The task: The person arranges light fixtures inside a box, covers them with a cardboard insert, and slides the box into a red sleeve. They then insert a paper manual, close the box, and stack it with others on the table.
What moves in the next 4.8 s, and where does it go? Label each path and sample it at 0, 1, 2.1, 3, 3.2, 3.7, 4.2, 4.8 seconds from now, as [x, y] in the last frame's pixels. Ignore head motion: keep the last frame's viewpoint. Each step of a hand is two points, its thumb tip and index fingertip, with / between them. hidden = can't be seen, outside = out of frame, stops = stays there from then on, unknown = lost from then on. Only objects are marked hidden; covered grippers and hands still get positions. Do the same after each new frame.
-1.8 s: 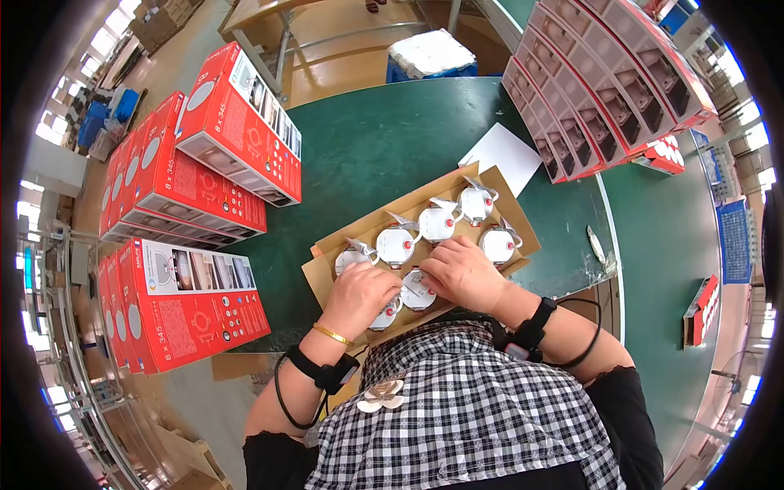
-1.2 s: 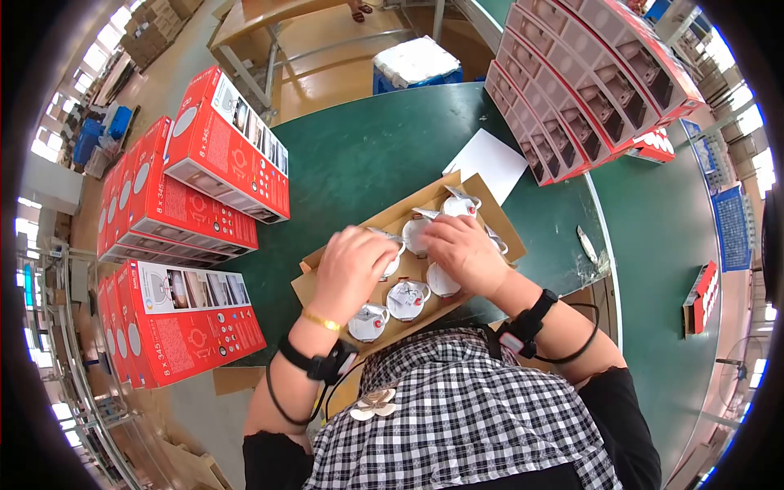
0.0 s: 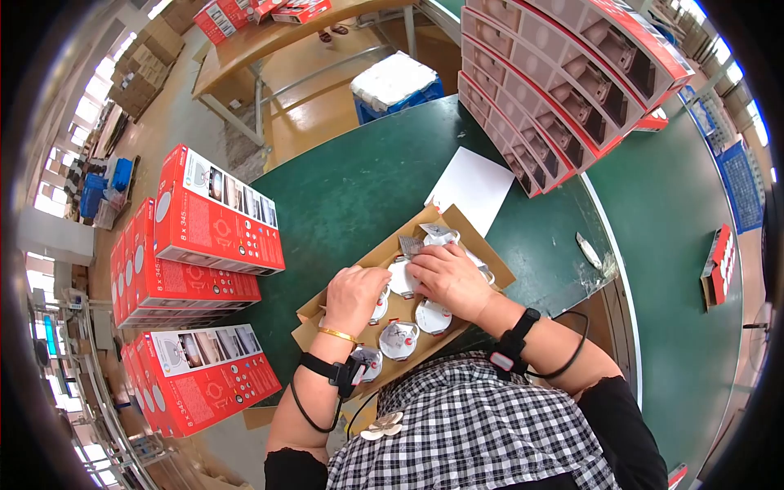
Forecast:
left hand: [386, 280]/[386, 278] [389, 280]/[387, 276] [389, 280]/[387, 275] [418, 321]/[415, 315] [419, 321]/[417, 316] [418, 318]/[417, 314] [419, 271]/[417, 264] [427, 248]/[423, 244]
right hand: [421, 290]/[414, 271] [420, 287]/[413, 268] [422, 288]/[414, 269] [449, 318]/[442, 295] [448, 319]/[442, 292] [449, 319]/[444, 296] [457, 277]/[451, 266] [454, 262]/[452, 243]

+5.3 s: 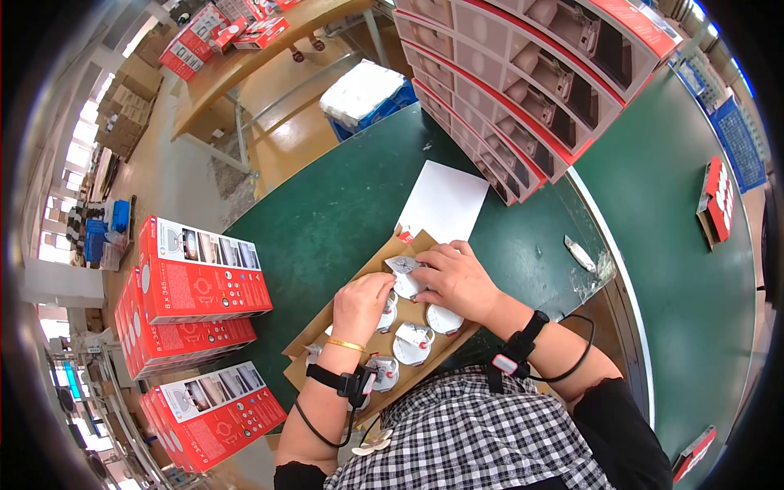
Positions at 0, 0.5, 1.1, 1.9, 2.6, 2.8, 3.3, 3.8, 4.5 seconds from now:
red cardboard insert tray with eight white lights: [393, 323] [393, 323] [393, 323] [393, 323] [393, 323] [393, 323] [393, 323] [379, 332] [353, 342]
left hand: [392, 283]/[391, 279] [412, 308]/[413, 302] [431, 324]/[429, 318] [433, 323]/[431, 317] [431, 322]/[431, 316] [425, 326]/[427, 316] [335, 423]/[303, 396] [361, 415]/[316, 385] [288, 396]/[273, 378]
right hand: [421, 300]/[417, 277] [447, 297]/[446, 279] [458, 319]/[454, 294] [458, 315]/[454, 294] [458, 315]/[453, 294] [458, 315]/[451, 289] [477, 283]/[449, 251] [470, 300]/[426, 265] [422, 301]/[404, 257]

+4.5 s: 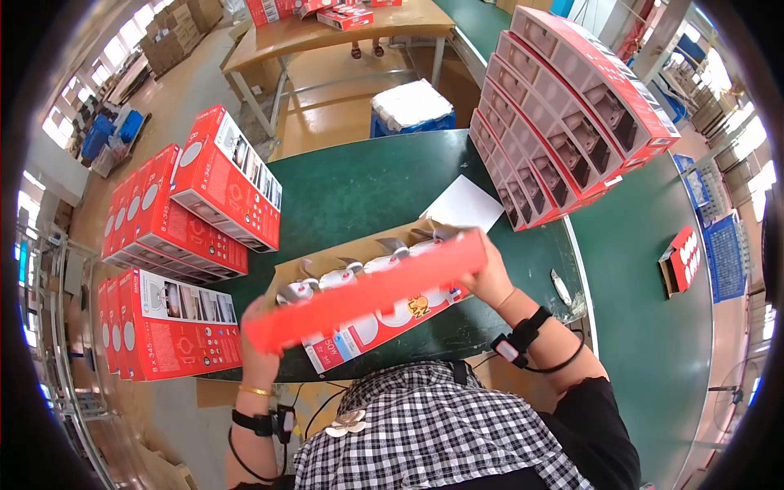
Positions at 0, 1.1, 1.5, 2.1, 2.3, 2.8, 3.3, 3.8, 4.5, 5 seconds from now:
red cardboard insert tray with eight white lights: [368, 292] [491, 344] [539, 360] [566, 355] [558, 351] [538, 348] [539, 351] [520, 361] stops
red Xanlite box sleeve with window: [386, 322] [386, 322] [386, 322] [382, 310] [369, 333] [363, 332] [357, 335] [360, 340] [389, 337] [398, 338]
left hand: [281, 327]/[271, 305] [415, 343]/[395, 350] [452, 347]/[446, 357] [477, 322]/[460, 306] [455, 364]/[445, 351] [411, 383]/[405, 360] [412, 379]/[406, 363] [405, 389]/[391, 376] [429, 394]/[420, 379] [437, 399]/[430, 383]
right hand: [447, 267]/[451, 222] [548, 344]/[544, 326] [593, 373]/[582, 345] [616, 395]/[608, 366] [612, 387]/[604, 359] [604, 375]/[592, 344] [605, 377]/[589, 347] [587, 374]/[570, 348] [584, 377]/[569, 351] unknown

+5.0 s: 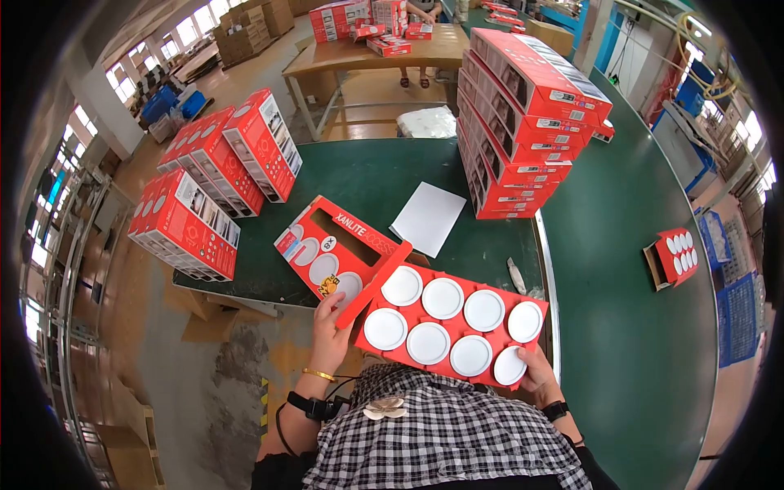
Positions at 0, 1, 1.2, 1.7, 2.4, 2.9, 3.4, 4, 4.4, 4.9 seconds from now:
red cardboard insert tray with eight white lights: [456, 325] [461, 320] [461, 317] [466, 327] [462, 328] [473, 327] [476, 326] [457, 324] stops
red Xanlite box sleeve with window: [336, 252] [338, 258] [339, 258] [353, 291] [340, 303] [332, 304] [329, 304] [357, 303] [345, 283] [351, 287]
left hand: [353, 319]/[350, 299] [371, 315]/[371, 298] [383, 319]/[383, 302] [389, 335]/[395, 321] [438, 273]/[426, 279] [422, 271]/[416, 281] [427, 284]/[420, 284] [448, 275]/[451, 269] [418, 301]/[406, 304] [421, 303]/[411, 308]

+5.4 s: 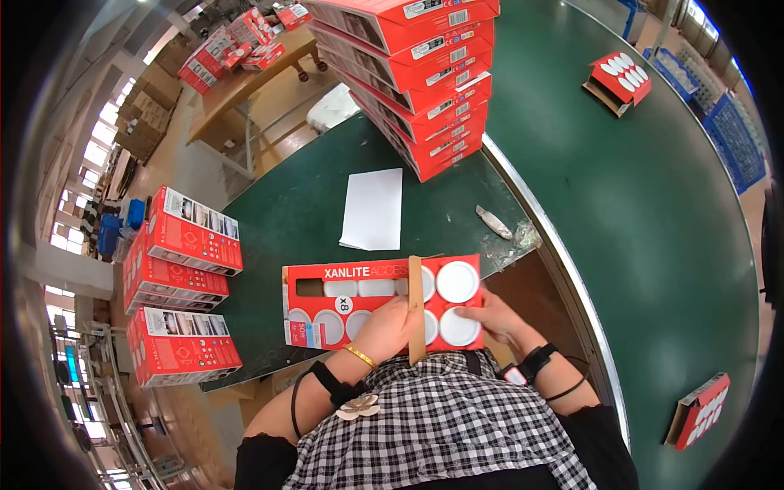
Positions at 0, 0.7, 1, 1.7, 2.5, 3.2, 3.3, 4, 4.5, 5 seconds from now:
red cardboard insert tray with eight white lights: [441, 304] [434, 308] [431, 301] [408, 292] [211, 282] [205, 239] [192, 246] [205, 242] [215, 234] [225, 226]
red Xanlite box sleeve with window: [350, 304] [349, 303] [345, 304] [347, 293] [252, 279] [258, 259] [258, 259] [261, 252] [242, 253] [257, 241]
left hand: [416, 310]/[413, 309] [409, 308]/[406, 309] [405, 305]/[401, 310] [362, 306]/[369, 299] [179, 245]/[183, 242] [206, 270]/[194, 261] [208, 267]/[196, 259] [214, 278]/[206, 265] [203, 275]/[199, 253] [215, 270]/[207, 253]
right hand: [455, 311]/[453, 289] [433, 298]/[423, 275] [434, 316]/[423, 289] [399, 340]/[387, 293] [235, 289]/[216, 268] [207, 227]/[204, 225] [202, 250]/[197, 249] [222, 254]/[215, 244] [239, 248]/[245, 241] [367, 198]/[377, 195]

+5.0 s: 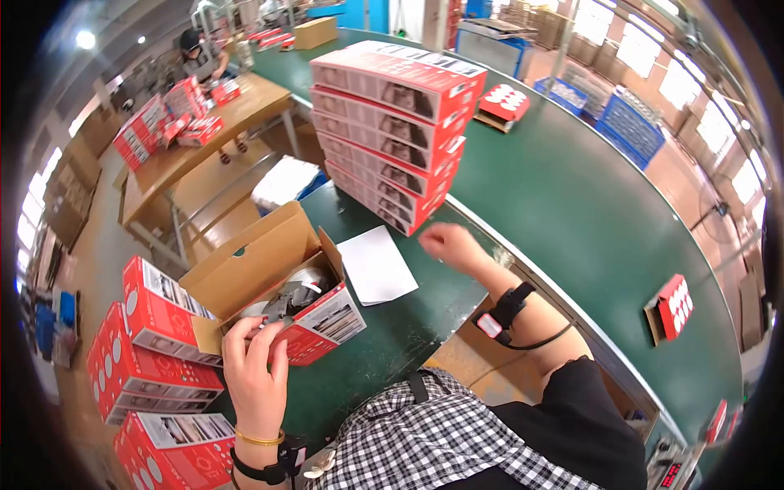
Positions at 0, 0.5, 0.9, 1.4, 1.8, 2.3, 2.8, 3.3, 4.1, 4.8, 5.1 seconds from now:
red cardboard insert tray with eight white lights: [288, 294] [288, 294] [288, 294] [288, 294] [288, 294] [288, 294] [246, 309] [288, 330] [249, 306] hidden hidden
red Xanlite box sleeve with window: [298, 312] [292, 312] [292, 312] [292, 312] [292, 312] [292, 312] [303, 309] [316, 338] [312, 290] [311, 311] [315, 316]
white paper manual: [376, 265] [366, 255] [424, 216] [442, 223] [455, 279] [420, 313] [285, 261] [236, 266] [243, 308] [242, 305] [256, 296]
left hand: [281, 347]/[275, 323] [297, 320]/[280, 299] [448, 300]/[436, 277] [435, 282]/[436, 254] [423, 330]/[404, 298] [381, 369]/[356, 338] [277, 344]/[258, 330] [282, 376]/[279, 357] [277, 361]/[278, 336] [251, 357]/[247, 336] [252, 357]/[253, 341]
right hand: [420, 244]/[421, 242] [383, 296]/[383, 286] [475, 222]/[463, 212] [494, 188]/[462, 216] [489, 254]/[463, 217] [475, 287]/[452, 241] [398, 220]/[372, 205] [358, 262]/[332, 193] [344, 250]/[281, 245] [272, 250]/[265, 251] [277, 238]/[286, 229]

